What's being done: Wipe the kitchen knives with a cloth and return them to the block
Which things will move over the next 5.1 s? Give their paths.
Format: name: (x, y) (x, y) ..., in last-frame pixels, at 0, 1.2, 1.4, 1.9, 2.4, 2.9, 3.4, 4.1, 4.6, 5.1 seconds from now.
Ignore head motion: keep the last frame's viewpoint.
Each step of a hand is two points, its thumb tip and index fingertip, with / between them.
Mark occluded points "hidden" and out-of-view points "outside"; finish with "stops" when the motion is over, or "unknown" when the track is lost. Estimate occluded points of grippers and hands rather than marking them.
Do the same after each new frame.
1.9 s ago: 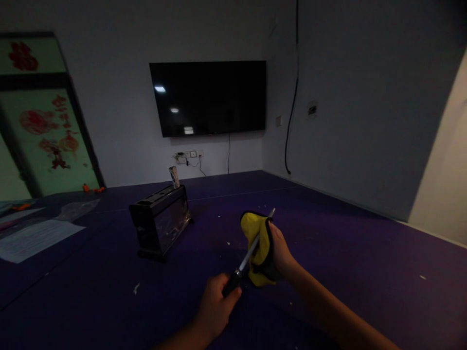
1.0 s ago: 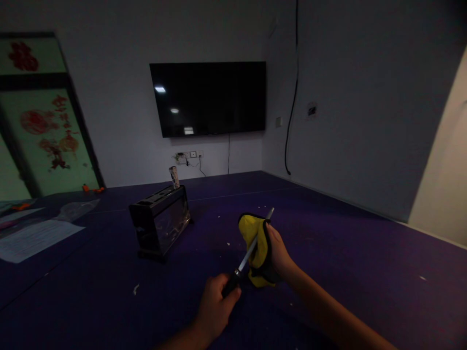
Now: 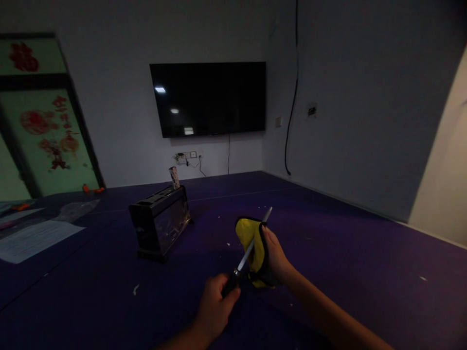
black-handled sharpening steel: (245, 258) (243, 257) (243, 257) (242, 255) (241, 255) (240, 253) (240, 253) stops
yellow cloth with black trim: (255, 251) (250, 252) (250, 253) (248, 255) (245, 257) (242, 259) (240, 260) (239, 262) stops
left hand: (240, 289)/(239, 293) (239, 288)/(237, 294) (239, 287)/(237, 294) (240, 284)/(237, 293) (239, 285)/(237, 292) (237, 285)/(237, 291) (238, 283)/(238, 287) (236, 283)/(237, 287) (237, 280)/(238, 285) (237, 280)/(238, 281)
right hand: (261, 227)/(254, 231) (255, 232)/(248, 237) (254, 232)/(248, 239) (251, 234)/(246, 242) (247, 238)/(245, 247) (244, 241)/(241, 250) (242, 243)/(238, 252) (239, 246)/(235, 254) (238, 247)/(234, 256) (236, 249)/(234, 258)

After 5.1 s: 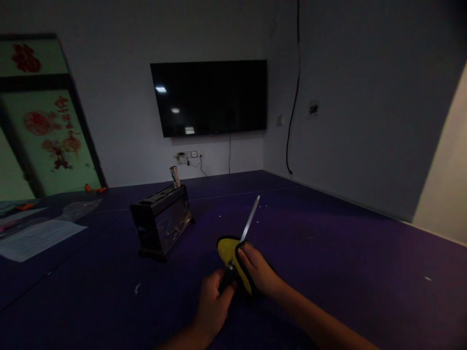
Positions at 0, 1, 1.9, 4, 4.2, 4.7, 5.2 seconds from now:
black-handled sharpening steel: (238, 250) (228, 239) (240, 244) (232, 240) stops
left hand: (238, 280)/(238, 281) (229, 274)/(229, 279) (235, 281)/(235, 283) (231, 270)/(225, 271) (229, 268)/(229, 270) (227, 268)/(231, 273) (229, 271)/(232, 276)
right hand: (237, 248)/(235, 258) (242, 253)/(232, 264) (241, 257)/(231, 267) unknown

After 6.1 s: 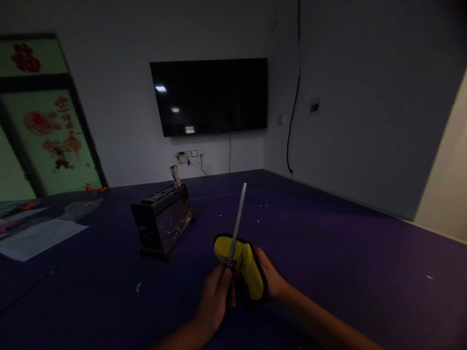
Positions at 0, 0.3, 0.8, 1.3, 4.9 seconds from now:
left hand: (230, 269)/(236, 281) (229, 265)/(232, 271) (223, 263)/(230, 279) (226, 264)/(229, 276) (226, 265)/(223, 267)

